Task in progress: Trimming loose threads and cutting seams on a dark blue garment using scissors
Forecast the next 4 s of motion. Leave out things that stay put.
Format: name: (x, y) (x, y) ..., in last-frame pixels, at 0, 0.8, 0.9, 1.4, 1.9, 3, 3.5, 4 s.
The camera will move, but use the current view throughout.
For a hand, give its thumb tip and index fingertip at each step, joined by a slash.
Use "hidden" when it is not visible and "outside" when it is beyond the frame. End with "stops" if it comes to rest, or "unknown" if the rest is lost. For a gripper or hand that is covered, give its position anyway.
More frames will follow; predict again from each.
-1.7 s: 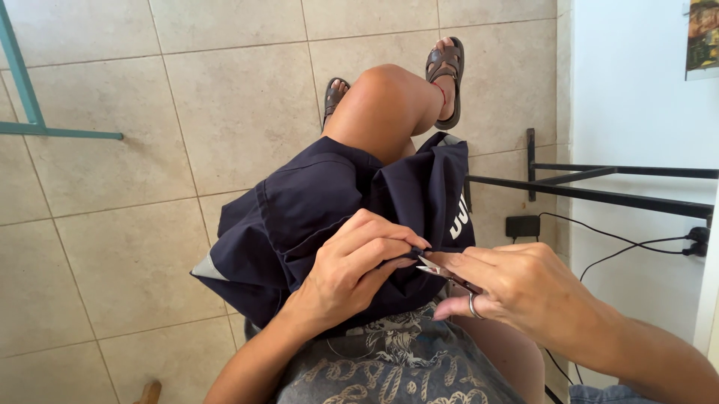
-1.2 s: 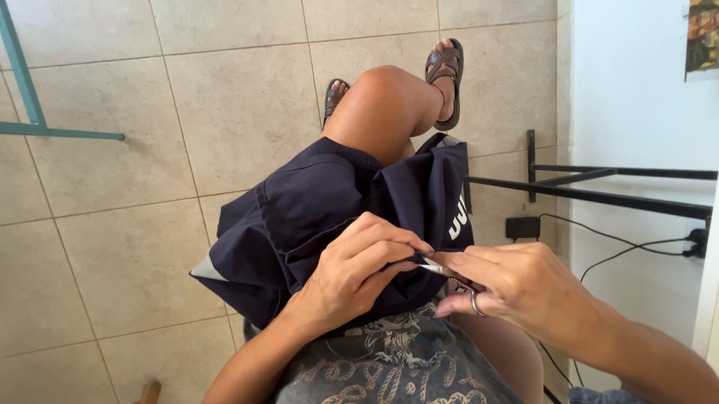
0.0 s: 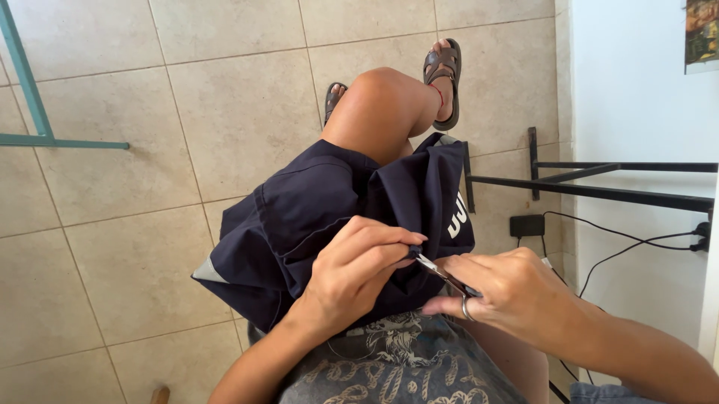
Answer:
dark blue garment: (331, 219) (337, 225) (337, 224) (340, 224) (341, 225) (338, 231) (337, 236) (335, 239)
small metal scissors: (443, 274) (443, 263) (443, 263) (446, 263) (445, 263) (421, 274) (445, 283) (445, 289)
left hand: (407, 256)/(408, 255) (409, 266)/(413, 260) (411, 271)/(415, 263) (414, 270)/(417, 262) (411, 272)/(417, 263) (381, 267)/(386, 254) (387, 281)/(390, 284) (404, 294)/(401, 293)
right hand: (424, 311)/(437, 269) (434, 269)/(454, 258) (434, 276)/(447, 253) (436, 263)/(470, 268) (435, 266)/(467, 266) (395, 258)/(406, 263) (409, 284)/(415, 275) (408, 293)/(421, 284)

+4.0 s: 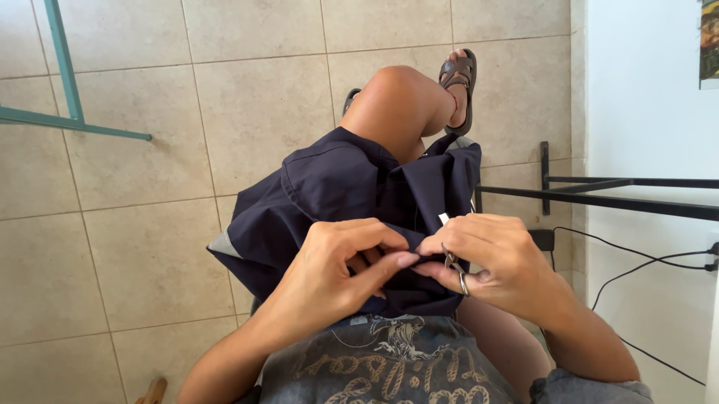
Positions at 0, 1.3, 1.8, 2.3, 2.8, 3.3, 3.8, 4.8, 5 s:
dark blue garment: (348, 208) (345, 220) (358, 256) (366, 295) (374, 304) (376, 306) (368, 312) (367, 302) (367, 310)
small metal scissors: (453, 263) (585, 278) (565, 309) outside (521, 393) (517, 388) outside (568, 356) (555, 383)
left hand: (413, 260)/(410, 261) (468, 272)/(473, 211) (495, 312)/(498, 308) (497, 340)/(495, 341) (508, 353)/(504, 353) (517, 365)/(518, 362) (503, 364)/(506, 357) outside/(517, 388) (527, 392)/(505, 373)
right hand: (416, 266)/(429, 256) (526, 277)/(537, 271) (514, 307)/(516, 303) outside outside/(481, 378) outside/(491, 391) outside (523, 332)/(532, 328) (518, 348)/(513, 340)

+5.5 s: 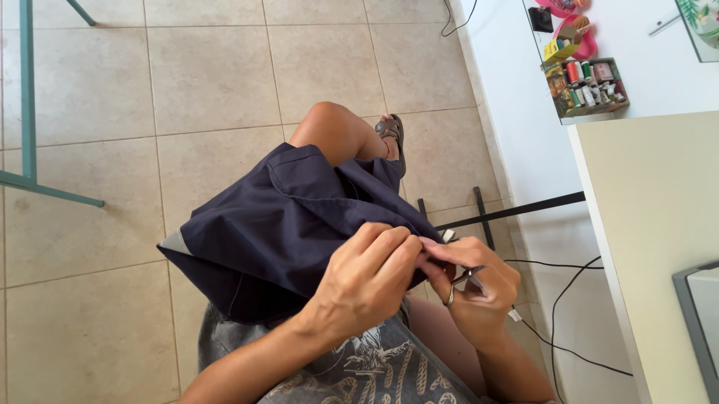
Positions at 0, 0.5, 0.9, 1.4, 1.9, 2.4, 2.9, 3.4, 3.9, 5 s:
dark blue garment: (303, 230) (299, 231) (300, 229) (294, 230) (295, 231) (293, 230) (289, 230) (283, 229) (282, 225) (298, 218)
small metal scissors: (464, 277) (478, 257) (478, 262) (479, 268) (473, 245) (479, 259) (454, 235) (406, 219) (415, 318) (422, 302)
left hand: (414, 248)/(418, 248) (414, 247)/(410, 256) (416, 253)/(402, 266) (412, 260)/(396, 283) (410, 286)/(410, 285) (408, 279)/(402, 279) (402, 285)/(400, 279) (390, 278)/(402, 272) (386, 275)/(392, 277) (396, 271)/(394, 278)
right hand: (419, 257)/(430, 248) (425, 263)/(444, 246) (422, 269)/(443, 241) (419, 280)/(440, 253) (436, 269)/(439, 245) (430, 276)/(454, 255) (417, 257)/(426, 237) (383, 243)/(374, 213) (411, 388)/(384, 327) (389, 322)/(406, 289)

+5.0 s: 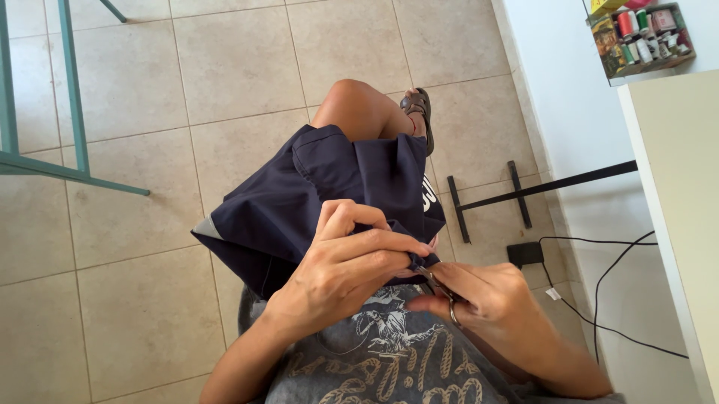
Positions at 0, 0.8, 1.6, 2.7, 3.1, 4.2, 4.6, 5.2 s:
dark blue garment: (309, 208) (300, 219) (300, 226) (298, 225) (295, 226) (298, 227) (304, 223) (312, 222)
small metal scissors: (443, 288) (441, 249) (443, 269) (450, 217) (432, 305) (487, 285) (454, 279) (478, 303)
left hand: (411, 260)/(410, 267) (391, 261)/(389, 264) (402, 256)/(392, 271) (391, 268)/(403, 272) (385, 255)/(397, 268) (389, 264)/(400, 263) (387, 259)/(383, 267) (405, 290)/(402, 266)
right hand: (409, 309)/(425, 276) (397, 273)/(417, 250) (404, 269)/(422, 272) (414, 247)/(419, 222) (447, 384)/(401, 318) (460, 331)/(450, 284) (404, 269)/(418, 269) (429, 276)/(431, 282)

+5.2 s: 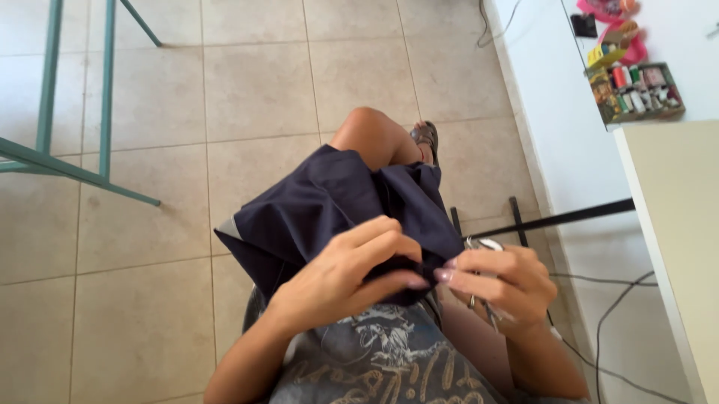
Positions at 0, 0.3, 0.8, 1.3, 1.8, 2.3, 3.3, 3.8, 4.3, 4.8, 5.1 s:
dark blue garment: (337, 215) (338, 215) (348, 222) (348, 212) (354, 169) (356, 155) (343, 141) (339, 139) (324, 151) (337, 144) (344, 138)
small metal scissors: (485, 301) (513, 286) (515, 236) (536, 159) (529, 121) (532, 123) (468, 120) (495, 105) (455, 155) (448, 154) (450, 131)
left hand: (420, 280)/(418, 258) (392, 276)/(405, 277) (409, 277)/(395, 289) (338, 166)/(334, 171) (373, 128)/(389, 59) (416, 59)/(420, 78) (405, 106)/(405, 127) (418, 133)/(414, 150) (383, 154)/(402, 143) (405, 162)/(365, 164) (393, 170)/(379, 177)
right hand: (440, 274)/(442, 279) (454, 249)/(471, 256) (460, 231)/(473, 235) (491, 149)/(514, 142) (479, 113)/(502, 119) (486, 126)/(491, 136) (440, 131)/(448, 156) (462, 112)/(456, 110) (415, 166)/(421, 172) (404, 162)/(423, 161) (408, 145)/(411, 140)

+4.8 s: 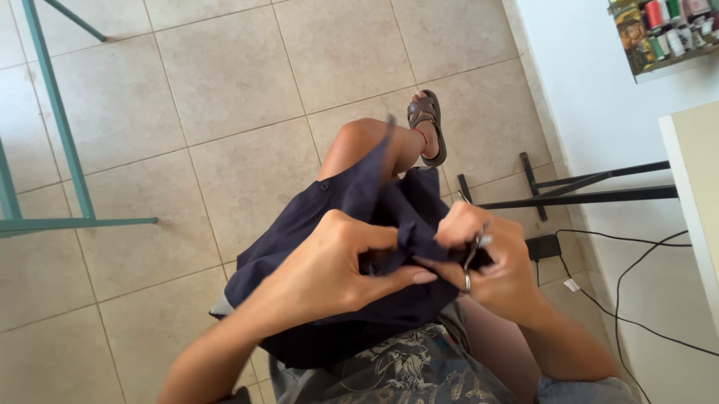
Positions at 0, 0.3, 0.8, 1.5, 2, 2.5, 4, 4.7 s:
dark blue garment: (337, 252) (345, 253) (345, 253) (374, 231) (369, 232) (368, 231) (378, 239) (381, 251)
small metal scissors: (476, 247) (479, 227) (374, 207) (454, 320) (456, 310) (459, 308) (459, 191) (493, 205)
left hand: (426, 275)/(376, 282) (415, 303)/(397, 301) (423, 284)/(421, 287) (410, 276)/(419, 278) (387, 278)/(406, 298) (361, 294)/(409, 303) (411, 285)/(415, 291) (373, 261)/(376, 259)
right hand: (422, 260)/(446, 256) (426, 252)/(429, 236) (353, 239)/(338, 240) (464, 391)/(438, 339) (457, 366)/(425, 331) (459, 357)/(421, 329) (446, 277)/(400, 218) (439, 216)/(466, 212)

